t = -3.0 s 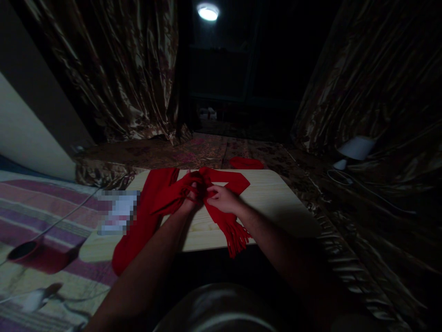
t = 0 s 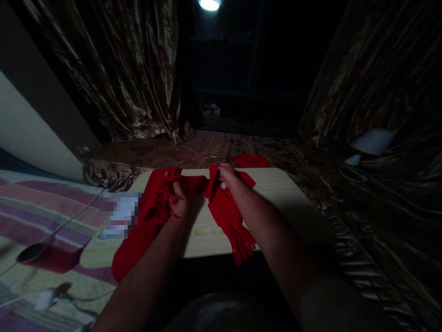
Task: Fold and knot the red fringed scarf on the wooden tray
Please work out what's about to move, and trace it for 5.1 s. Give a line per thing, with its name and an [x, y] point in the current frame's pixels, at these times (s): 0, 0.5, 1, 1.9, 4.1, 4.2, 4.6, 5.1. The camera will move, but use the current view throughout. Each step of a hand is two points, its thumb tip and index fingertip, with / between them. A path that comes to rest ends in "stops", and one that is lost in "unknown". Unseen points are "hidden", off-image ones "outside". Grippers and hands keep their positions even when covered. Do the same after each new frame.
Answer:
red fringed scarf: [213, 196] [215, 199] [220, 198] [223, 199] [230, 201] stops
left hand: [176, 181]/[170, 174] [191, 184]/[193, 185] unknown
right hand: [217, 169]/[216, 165] [202, 192]/[209, 193] [216, 173]/[220, 176] [212, 178]/[208, 174] [236, 194]/[239, 186] [236, 200]/[236, 190] [235, 182]/[233, 180] [241, 227]/[232, 217]

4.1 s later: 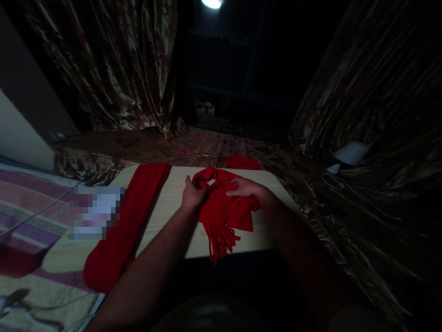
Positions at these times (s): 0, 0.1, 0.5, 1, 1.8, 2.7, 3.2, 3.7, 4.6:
red fringed scarf: [221, 201] [221, 202] [225, 202] [222, 203] [228, 214] [234, 210] [233, 211] stops
left hand: [209, 189]/[193, 176] [209, 191]/[194, 172] [219, 202]/[211, 185] [211, 200]/[212, 183] [226, 202]/[226, 192] [227, 202]/[223, 190] stops
right hand: [227, 194]/[231, 187] [227, 201]/[228, 191] [227, 182]/[225, 181] [231, 228]/[222, 218] [232, 231]/[240, 216] [288, 232]/[281, 230] [286, 197]/[280, 190] [280, 191]/[274, 188] [284, 189]/[291, 190]

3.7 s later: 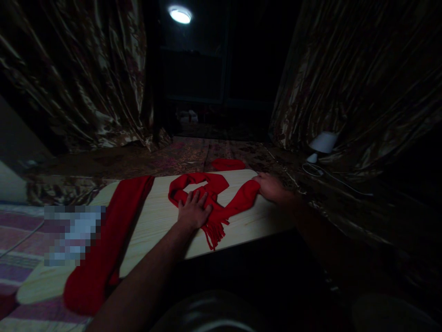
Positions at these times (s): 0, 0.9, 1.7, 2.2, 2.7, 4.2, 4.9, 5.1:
red fringed scarf: [218, 210] [219, 212] [220, 211] [217, 210] [210, 207] [205, 210] [205, 205] [206, 205]
left hand: [211, 204]/[206, 193] [211, 204]/[206, 192] [210, 204]/[205, 192] [210, 204]/[205, 193] [195, 186]/[191, 188] [183, 185]/[180, 182] [171, 177]/[169, 170] [172, 185]/[171, 175]
right hand: [258, 185]/[253, 183] [259, 182]/[265, 182] [264, 177]/[266, 178] [247, 198]/[251, 199] [222, 182]/[221, 183] [219, 183]/[218, 178] [222, 178]/[216, 171] [221, 180]/[215, 174]

